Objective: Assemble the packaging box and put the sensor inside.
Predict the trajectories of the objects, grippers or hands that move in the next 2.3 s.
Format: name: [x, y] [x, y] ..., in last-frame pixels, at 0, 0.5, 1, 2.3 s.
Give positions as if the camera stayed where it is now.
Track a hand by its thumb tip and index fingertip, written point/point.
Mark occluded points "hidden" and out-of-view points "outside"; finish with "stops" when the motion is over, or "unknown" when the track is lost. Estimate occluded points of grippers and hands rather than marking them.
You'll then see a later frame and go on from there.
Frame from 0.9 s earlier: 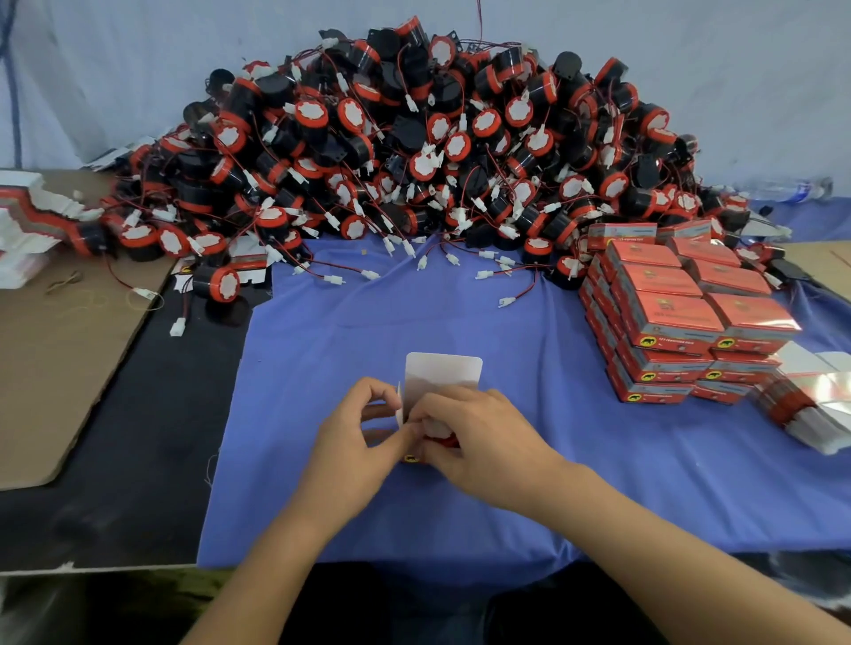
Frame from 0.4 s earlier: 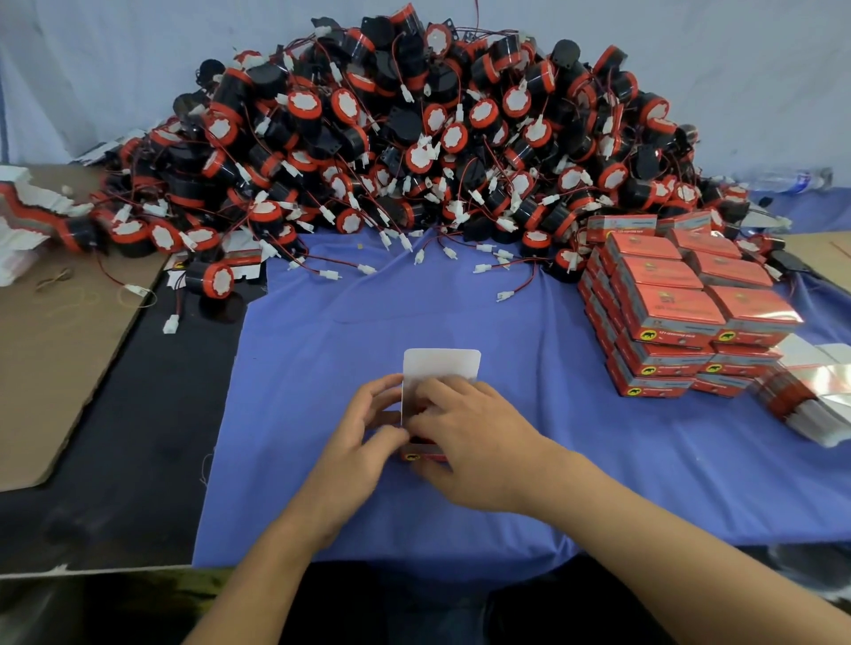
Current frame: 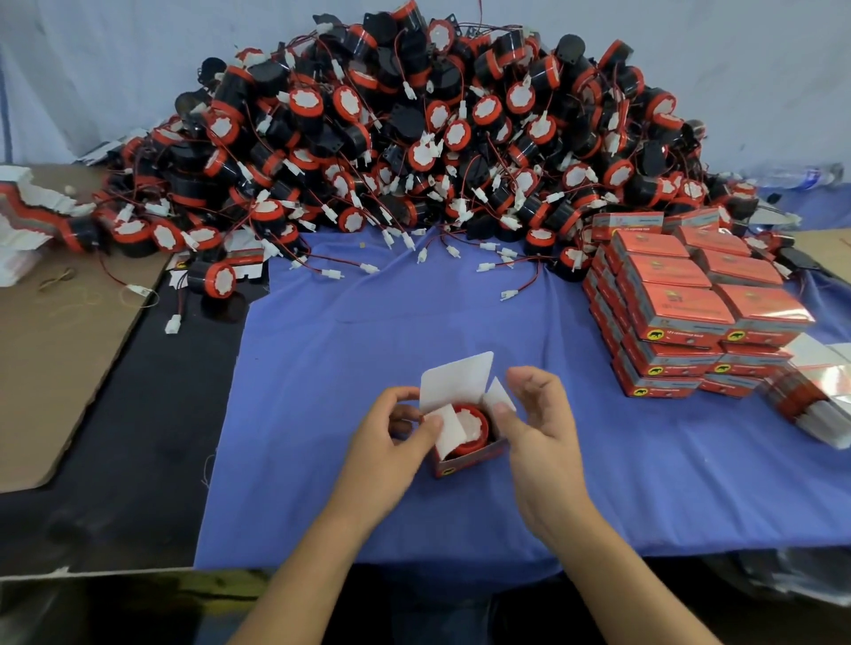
small red cardboard box: [465, 432] [460, 436] [461, 441] [532, 433]
round red and black sensor: [468, 427] [460, 446] hidden hidden
left hand: [435, 414]/[429, 395] [431, 415]/[444, 401] [449, 467]/[446, 412] [517, 454]/[495, 437]
right hand: [492, 400]/[500, 376] [475, 420]/[470, 392] [481, 455]/[465, 417] [543, 475]/[565, 425]

